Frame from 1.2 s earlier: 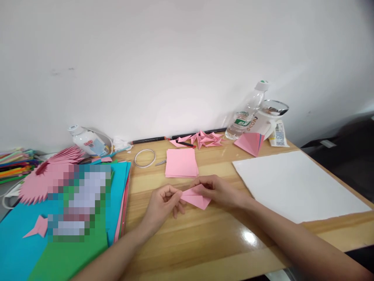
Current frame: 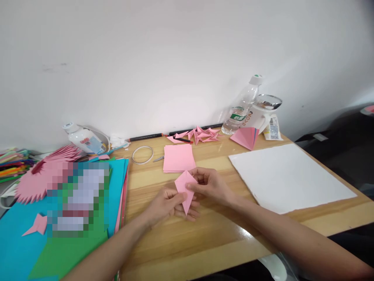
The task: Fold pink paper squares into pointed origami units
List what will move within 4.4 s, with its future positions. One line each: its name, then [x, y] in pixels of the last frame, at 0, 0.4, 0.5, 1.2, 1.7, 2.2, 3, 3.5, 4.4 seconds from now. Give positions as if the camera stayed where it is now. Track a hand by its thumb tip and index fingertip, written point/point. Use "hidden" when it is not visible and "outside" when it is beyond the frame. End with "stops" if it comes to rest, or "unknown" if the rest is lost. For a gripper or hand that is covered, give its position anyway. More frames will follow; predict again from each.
pink kite-shaped folded paper: [186, 189] [187, 189] [187, 189] [187, 189] [181, 188] [180, 189] [182, 196] [182, 195] [185, 201]
left hand: [191, 194]/[196, 204] [192, 196]/[199, 204] [192, 196]/[198, 203] [192, 192]/[191, 196] [179, 184]/[177, 183] [177, 187]/[180, 185] [179, 188]/[176, 184] [180, 187]/[181, 188] [184, 191]/[180, 197]
right hand: [186, 187]/[186, 182] [188, 186]/[189, 188] [188, 185]/[189, 188] [187, 187]/[190, 187] [183, 183]/[185, 182] [184, 185]/[181, 186] [181, 186]/[178, 187] [182, 186]/[180, 187] [183, 188]/[182, 187]

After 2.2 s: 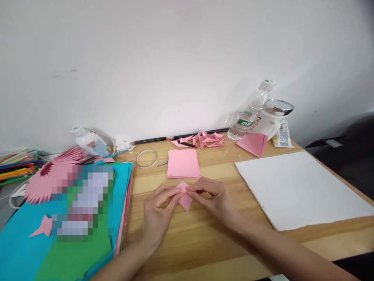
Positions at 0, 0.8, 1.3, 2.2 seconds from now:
pink kite-shaped folded paper: [185, 197] [187, 205] [187, 204] [190, 210]
left hand: [181, 195]/[185, 192] [184, 195]/[180, 191] [184, 194]/[185, 195] [189, 199]/[185, 205]

